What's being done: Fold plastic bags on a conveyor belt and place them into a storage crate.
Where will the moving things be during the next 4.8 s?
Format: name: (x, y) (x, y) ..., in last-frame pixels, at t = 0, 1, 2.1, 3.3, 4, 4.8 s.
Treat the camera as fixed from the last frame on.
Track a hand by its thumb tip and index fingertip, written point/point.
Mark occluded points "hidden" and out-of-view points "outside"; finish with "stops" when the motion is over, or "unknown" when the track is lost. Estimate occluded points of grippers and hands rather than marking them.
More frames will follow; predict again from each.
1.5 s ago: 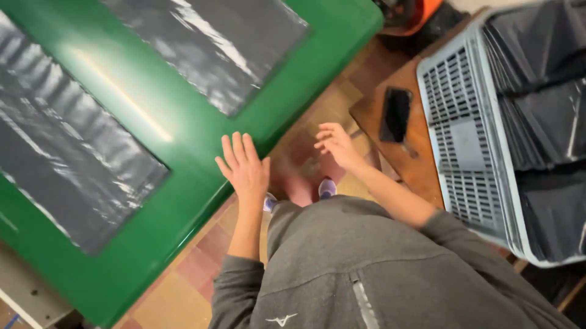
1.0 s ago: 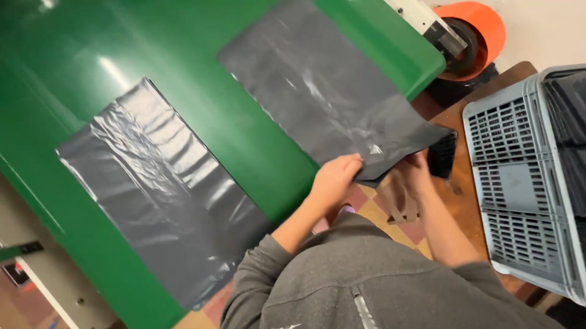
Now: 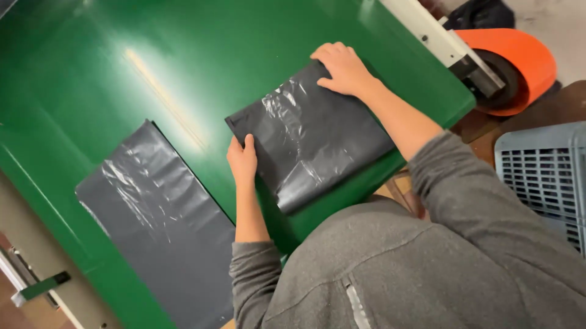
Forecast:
dark gray plastic bag: (309, 135) (312, 142) (349, 149) (340, 145) stops
dark gray plastic bag: (165, 224) (165, 224) (165, 224) (198, 220) (161, 282) (171, 209)
left hand: (250, 135)/(246, 139) (273, 181)/(247, 171) (326, 139)/(311, 146) (187, 300)/(198, 294) outside (117, 224)/(90, 224)
right hand: (320, 80)/(317, 56) (366, 134)/(358, 130) (372, 159)/(375, 153) (281, 240)/(279, 241) (258, 276)/(255, 251) (173, 157)/(166, 138)

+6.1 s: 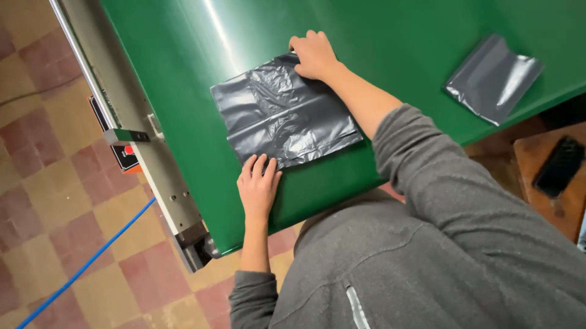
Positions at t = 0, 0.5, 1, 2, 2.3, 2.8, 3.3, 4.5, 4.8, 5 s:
dark gray plastic bag: (494, 80) (494, 80) (494, 80) (494, 80) hidden hidden hidden (422, 124) (420, 130) (416, 129)
dark gray plastic bag: (286, 114) (289, 130) (340, 146) (351, 129) (461, 67) (470, 75) (512, 111) (407, 132) (406, 142) (404, 139)
left hand: (279, 173)/(273, 160) (279, 168)/(263, 154) (331, 168)/(324, 166) (301, 126)/(291, 124) (249, 127)/(246, 130) (246, 130)/(244, 132) (287, 140)/(288, 140) (172, 175)/(144, 178) (174, 169)/(145, 168) (170, 163)/(136, 162)
right hand: (299, 66)/(294, 53) (329, 135)/(327, 126) (341, 189)/(332, 181) (372, 125)/(368, 119) (482, 66)/(486, 61) (482, 86)/(490, 89) (523, 117)/(533, 109) (429, 131)/(433, 120) (430, 139)/(433, 130) (431, 135)/(434, 125)

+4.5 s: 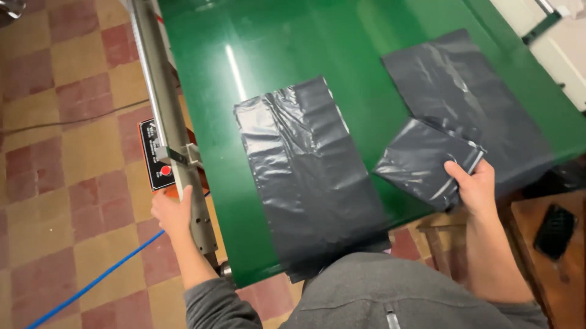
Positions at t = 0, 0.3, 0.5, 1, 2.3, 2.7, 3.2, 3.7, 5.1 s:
dark gray plastic bag: (441, 157) (438, 163) (434, 162) (433, 151) (465, 179) (528, 203) outside outside hidden
dark gray plastic bag: (428, 164) (427, 172) (429, 169) (430, 160) (447, 171) (479, 191) outside outside hidden
left hand: (190, 188)/(163, 189) (193, 183)/(164, 179) (190, 176)/(157, 173) (193, 170)/(150, 161) (408, 163)/(393, 157) (432, 180)/(434, 180) outside outside (429, 190)/(419, 177)
right hand: (448, 165)/(450, 155) (448, 173)/(451, 164) (449, 168)/(452, 159) (451, 159)/(456, 150) (477, 174)/(471, 168) (530, 196)/(519, 186) outside outside (481, 124)/(489, 116)

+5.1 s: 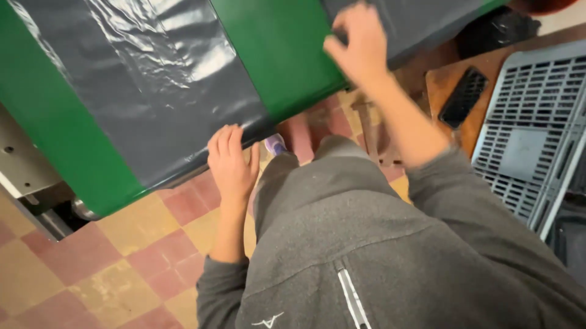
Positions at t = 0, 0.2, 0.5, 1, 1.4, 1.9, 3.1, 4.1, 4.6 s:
dark gray plastic bag: (417, 20) (404, 19) (398, 13) (363, 19) (316, 7) outside (329, 49) (345, 53) (342, 58)
left hand: (257, 143)/(240, 127) (283, 115)/(274, 95) (333, 111)/(329, 92) (345, 115)/(357, 76) outside outside (339, 145)/(315, 122) (329, 131)/(312, 118) (333, 129)/(315, 116)
right hand: (326, 45)/(335, 33) (320, 10)/outside (328, 18)/(336, 7) (467, 44)/(489, 44) (417, 94)/(428, 76) (411, 74)/(418, 64) (374, 71)/(378, 67) outside outside

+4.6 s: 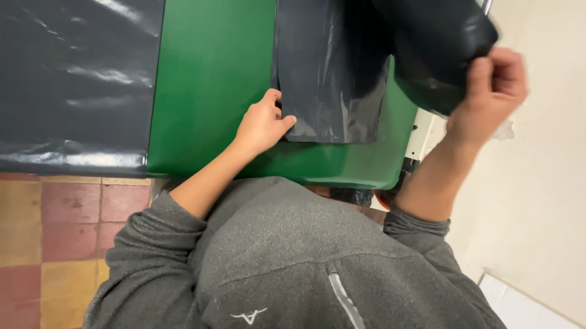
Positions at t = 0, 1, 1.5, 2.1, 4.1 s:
dark gray plastic bag: (343, 64) (328, 52) (317, 47) (320, 40) hidden
left hand: (292, 120)/(279, 99) (277, 122)/(279, 118) (288, 114)/(289, 109) (302, 97)/(303, 87) (314, 55)/(303, 58)

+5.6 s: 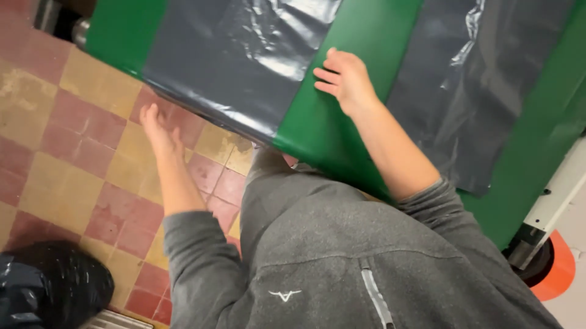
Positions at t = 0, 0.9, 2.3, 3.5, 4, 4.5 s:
dark gray plastic bag: (243, 50) (278, 33) outside outside outside outside
left hand: (153, 109)/(147, 104) (205, 41)/(208, 29) (185, 7)/outside (315, 113)/(321, 95) outside outside
right hand: (330, 53)/(332, 50) (316, 62)/(341, 52) (352, 27)/(346, 16) (333, 102)/(344, 96) (312, 110)/(327, 88) (297, 104)/(311, 84)

